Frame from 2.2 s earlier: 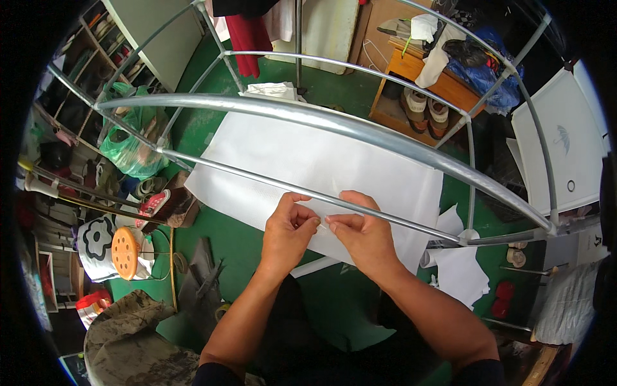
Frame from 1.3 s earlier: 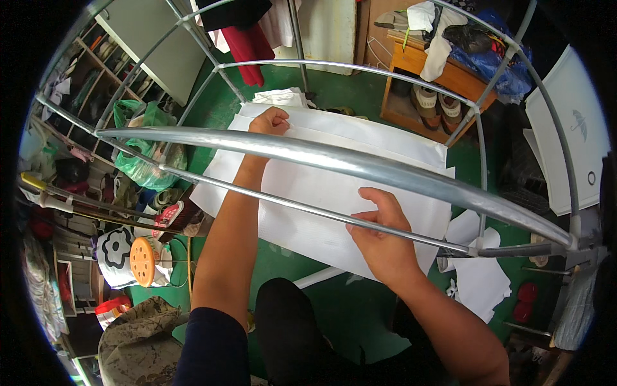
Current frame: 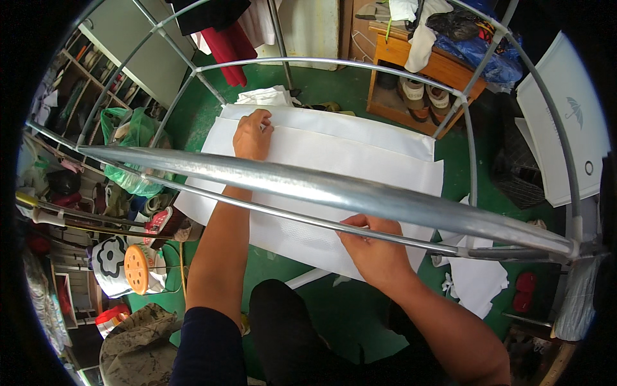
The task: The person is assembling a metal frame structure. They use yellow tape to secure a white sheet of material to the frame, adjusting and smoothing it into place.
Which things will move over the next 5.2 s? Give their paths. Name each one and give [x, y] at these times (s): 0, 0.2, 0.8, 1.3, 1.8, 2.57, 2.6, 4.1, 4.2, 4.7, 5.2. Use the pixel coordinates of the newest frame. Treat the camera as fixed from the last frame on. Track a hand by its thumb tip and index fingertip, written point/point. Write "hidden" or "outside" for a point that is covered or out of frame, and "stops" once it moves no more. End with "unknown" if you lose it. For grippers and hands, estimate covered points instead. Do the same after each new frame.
large white sheet: [313, 201] [313, 201] [314, 193] [310, 188] [308, 182] [301, 183] [301, 183] [319, 188] [315, 184] [313, 189] [323, 168]
left hand: [269, 127]/[268, 116] [267, 127]/[265, 114] [261, 125]/[259, 109] [259, 126]/[256, 111] [252, 129]/[250, 115] [255, 123]/[256, 104] [255, 123]/[256, 104] [253, 116]/[253, 102] [254, 117]/[254, 101] [255, 114]/[255, 99] [250, 107]/[252, 91]
right hand: [341, 228]/[349, 223] [346, 224]/[353, 214] [379, 176]/[383, 171] [363, 141]/[363, 139] [359, 130]/[360, 130] [355, 135]/[356, 118] [355, 136]/[355, 117] [380, 236]/[371, 218] [399, 287]/[391, 277] [438, 217]/[440, 222] [444, 197]/[440, 203]

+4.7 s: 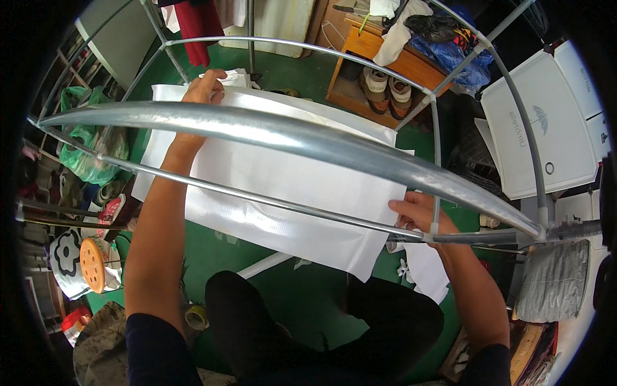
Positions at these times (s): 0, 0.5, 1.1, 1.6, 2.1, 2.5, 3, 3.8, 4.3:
large white sheet: [275, 172] [287, 151] [281, 152] [277, 152] [278, 156] [275, 150] [265, 150] [282, 163] [263, 167]
left hand: [220, 93]/[222, 77] [215, 85]/[219, 69] [228, 82]/[233, 70] [229, 84]/[235, 74] [232, 97]/[235, 79] [247, 234]/[250, 226] [366, 118]/[397, 93] [376, 95]/[373, 91] [356, 97]/[359, 81]
right hand: [398, 203]/[400, 208] [405, 185]/[400, 190] [397, 175]/[394, 174] [397, 166]/[390, 160] [407, 156]/[386, 137] [409, 138]/[380, 117] [399, 133]/[371, 113] [451, 136]/[444, 134] [404, 116]/[402, 112]

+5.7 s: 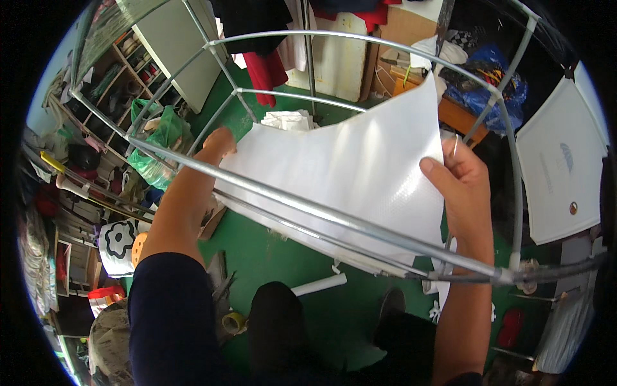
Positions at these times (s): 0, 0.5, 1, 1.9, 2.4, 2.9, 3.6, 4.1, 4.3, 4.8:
large white sheet: [328, 183] [327, 185] [317, 174] [316, 164] [310, 151] [318, 157] [315, 165] [321, 158] stops
left hand: [228, 153]/[223, 153] [227, 128]/[223, 123] [222, 114]/[218, 109] [189, 120]/[183, 121] [203, 86]/[197, 84] [202, 93]/[197, 84] [201, 110]/[199, 110] [193, 107]/[191, 106] [197, 114]/[194, 114] [194, 108]/[191, 108]
right hand: [424, 160]/[424, 155] [451, 159]/[449, 149] [450, 174]/[449, 157] [457, 209]/[452, 167] [475, 173]/[472, 163] [477, 165]/[461, 159] [470, 185]/[469, 187] [476, 175]/[470, 174] [472, 182]/[466, 181] [478, 180]/[473, 179]

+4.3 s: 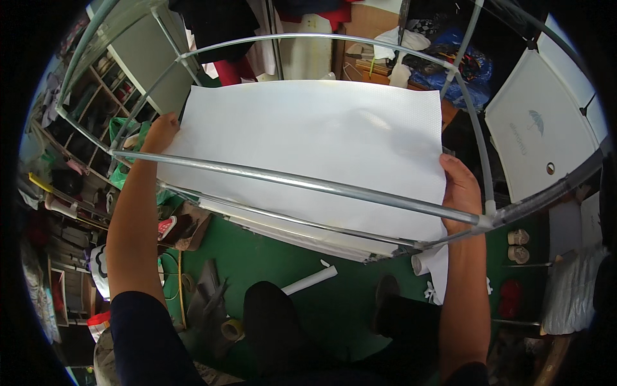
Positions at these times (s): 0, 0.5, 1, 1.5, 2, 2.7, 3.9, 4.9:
large white sheet: [299, 154] [300, 152] [303, 143] [298, 161] [298, 163] [301, 161] [295, 165] [308, 166]
left hand: [178, 123]/[175, 123] [175, 118]/[171, 117] [171, 107]/[169, 108] [176, 123]/[173, 122] [175, 124]/[174, 122] [166, 115]/[164, 114] [180, 129]/[179, 130] [176, 130]/[175, 136]
right hand: [445, 156]/[439, 156] [450, 152]/[445, 152] [462, 142]/[457, 144] [451, 161]/[448, 159] [447, 166]/[447, 167] [454, 165]/[454, 164] [437, 173]/[438, 173] [436, 173]/[434, 176]

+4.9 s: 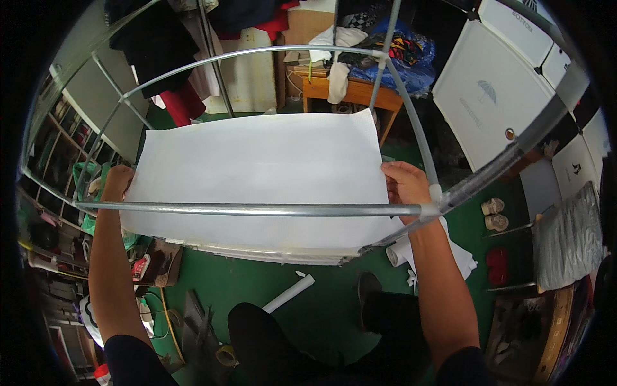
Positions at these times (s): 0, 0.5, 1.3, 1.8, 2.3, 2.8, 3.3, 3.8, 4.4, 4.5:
large white sheet: [255, 183] [248, 181] [246, 186] [252, 185] [236, 182] stops
left hand: [130, 170]/[130, 177] [133, 179]/[130, 180] [138, 177]/[137, 177] [134, 176]/[135, 179] [139, 174]/[138, 176] [143, 177]/[141, 178] [144, 175]/[143, 180] stops
right hand: [383, 164]/[382, 167] [386, 167]/[379, 168] [389, 167]/[381, 167] [385, 166]/[377, 168] [395, 166]/[390, 167] stops

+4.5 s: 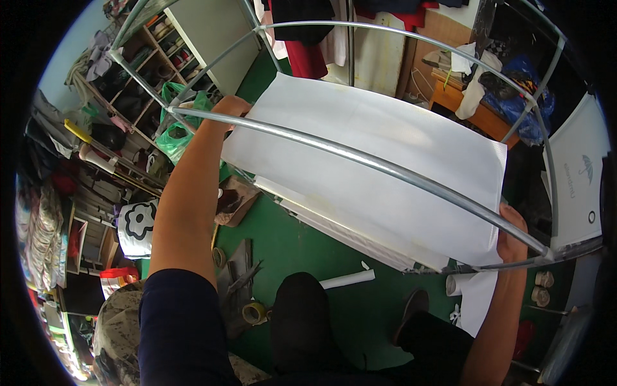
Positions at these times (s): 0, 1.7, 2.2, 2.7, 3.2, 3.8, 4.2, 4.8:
large white sheet: [362, 156] [381, 167] [357, 160] [370, 161] [378, 162] [367, 163] stops
right hand: [503, 204]/[499, 207] [499, 203]/[493, 205] [492, 202]/[486, 204] [492, 205]/[486, 205] [499, 203]/[496, 207] [497, 202]/[494, 207] [501, 203]/[498, 208] [500, 204]/[494, 203]

